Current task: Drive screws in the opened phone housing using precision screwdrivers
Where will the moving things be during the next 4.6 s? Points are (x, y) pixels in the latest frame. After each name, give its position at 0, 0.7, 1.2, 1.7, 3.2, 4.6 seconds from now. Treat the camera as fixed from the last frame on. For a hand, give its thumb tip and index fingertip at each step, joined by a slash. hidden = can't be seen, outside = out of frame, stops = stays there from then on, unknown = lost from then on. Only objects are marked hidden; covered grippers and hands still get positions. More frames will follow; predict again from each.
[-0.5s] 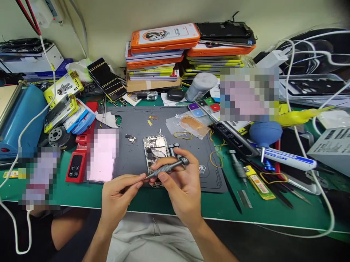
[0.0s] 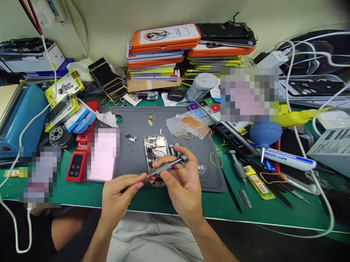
grey precision screwdriver: (166, 167) (166, 167) (166, 167) (181, 165) (162, 168) (160, 163)
left hand: (141, 180)/(146, 175) (141, 180)/(147, 176) (142, 181)/(149, 178) (139, 178)/(147, 179) (151, 186)/(154, 185) (142, 182)/(149, 184)
right hand: (165, 169)/(173, 150) (163, 169)/(172, 150) (163, 169)/(171, 149) (182, 162)/(195, 141) (164, 168)/(164, 159) (160, 166)/(166, 151)

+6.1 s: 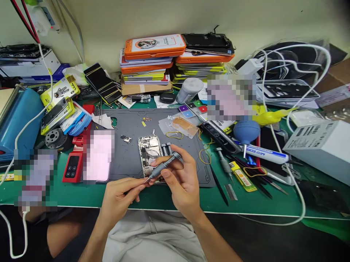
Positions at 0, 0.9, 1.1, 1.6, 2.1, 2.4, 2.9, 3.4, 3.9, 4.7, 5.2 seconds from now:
grey precision screwdriver: (162, 166) (161, 167) (160, 167) (165, 164) (152, 164) (152, 164) (152, 163) (168, 166) (163, 169) stops
left hand: (143, 184)/(150, 181) (144, 187)/(152, 181) (143, 187)/(153, 182) (147, 187)/(153, 181) (144, 186)/(151, 189) (145, 186)/(152, 190) (145, 185)/(152, 189) (143, 183)/(148, 176) (142, 184)/(147, 184) (145, 189)/(150, 189) (148, 193)/(153, 186)
right hand: (165, 170)/(169, 149) (162, 170)/(166, 148) (161, 171)/(166, 149) (167, 163)/(171, 143) (151, 168)/(159, 155) (151, 169)/(158, 153) (152, 168)/(157, 153) (171, 170)/(182, 147) (167, 174)/(175, 151) (164, 170)/(169, 148) (166, 167)/(167, 147)

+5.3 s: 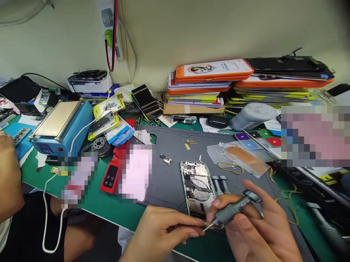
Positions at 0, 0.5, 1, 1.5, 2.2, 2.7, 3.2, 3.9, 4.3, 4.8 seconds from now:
grey precision screwdriver: (232, 210) (239, 209) (214, 200) (210, 196) (210, 200) (221, 199) (224, 197) (269, 193) (277, 198) hidden
small black and silver phone component: (166, 159) (166, 159) (166, 159) (166, 159) (166, 159) (166, 159) (166, 159) (168, 157) (169, 155) (181, 177)
left hand: (202, 233)/(206, 223) (181, 214)/(174, 242) (185, 214)/(175, 240) (185, 215)/(176, 240) (178, 214)/(177, 220) (191, 217)/(195, 223) (190, 216)/(192, 223) (173, 170)/(177, 160) (167, 156)/(165, 153) (177, 172)/(172, 175)
right hand: (238, 207)/(242, 182) (222, 209)/(278, 212) (209, 204)/(230, 195) (206, 203)/(225, 191) (213, 202)/(225, 194) (217, 202)/(234, 190) (217, 203)/(252, 189) (265, 201)/(270, 179) (272, 199)/(263, 180) (233, 179)/(230, 179)

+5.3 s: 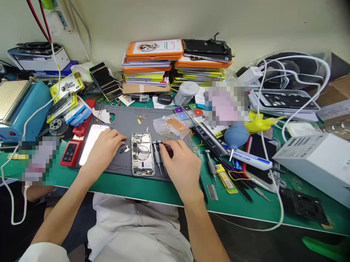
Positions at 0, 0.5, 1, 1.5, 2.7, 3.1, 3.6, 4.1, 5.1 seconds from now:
grey precision screwdriver: (161, 151) (161, 151) (161, 150) (173, 149) (194, 154) (185, 153) (133, 145) (136, 138) (143, 143)
small black and silver phone component: (124, 149) (124, 149) (124, 149) (127, 154) (148, 170) (145, 168) hidden hidden hidden
left hand: (123, 141)/(126, 140) (119, 137)/(122, 139) (115, 137)/(122, 135) (126, 155)/(126, 152) (147, 179)/(150, 174) (145, 179)/(150, 173) (145, 184)/(148, 174) (142, 180)/(149, 172) (142, 186)/(150, 172)
right hand: (164, 144)/(163, 146) (162, 145)/(163, 147) (161, 146)/(163, 149) (168, 147)/(167, 149) (185, 155)/(191, 153) (187, 149)/(197, 140) (133, 146)/(128, 140) (137, 140)/(135, 131) (145, 143)/(143, 135)

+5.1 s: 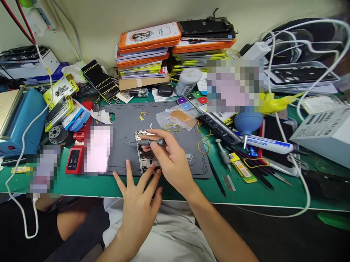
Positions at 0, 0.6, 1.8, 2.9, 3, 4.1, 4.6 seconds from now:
grey precision screwdriver: (149, 142) (195, 150) (194, 155) (191, 157) (190, 157) (168, 156) (170, 155)
left hand: (153, 186)/(160, 171) (159, 189)/(161, 172) (123, 181)/(128, 180) (80, 216)/(80, 233) (82, 215)/(80, 227) (148, 170)/(153, 168) (149, 173)/(154, 169)
right hand: (151, 142)/(147, 134) (202, 150)/(204, 141) (201, 154)/(201, 145) (198, 153)/(197, 144) (197, 153)/(195, 144) (175, 150)/(172, 138) (178, 150)/(174, 138)

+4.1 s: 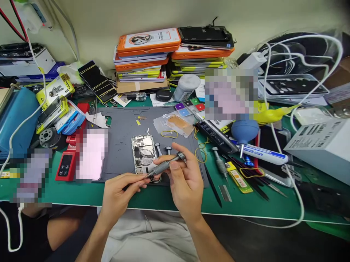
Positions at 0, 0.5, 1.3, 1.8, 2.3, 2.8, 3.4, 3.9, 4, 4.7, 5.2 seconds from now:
grey precision screwdriver: (165, 165) (167, 165) (166, 166) (164, 167) (164, 168) (163, 167) (174, 162) (189, 178) (180, 176) (171, 173) (175, 171)
left hand: (143, 180)/(149, 177) (145, 182)/(150, 178) (144, 184)/(153, 181) (147, 188)/(155, 184) (146, 186)/(155, 185) (146, 187)/(155, 185) (144, 180)/(152, 179) (151, 181)/(157, 178) stops
right hand: (173, 160)/(170, 147) (175, 160)/(172, 146) (175, 160)/(170, 147) (173, 159)/(167, 147) (171, 159)/(165, 146) (171, 158)/(164, 147) (185, 158)/(180, 143) (177, 177)/(190, 170) (173, 178)/(181, 171) (167, 176)/(170, 167) (173, 175)/(180, 161)

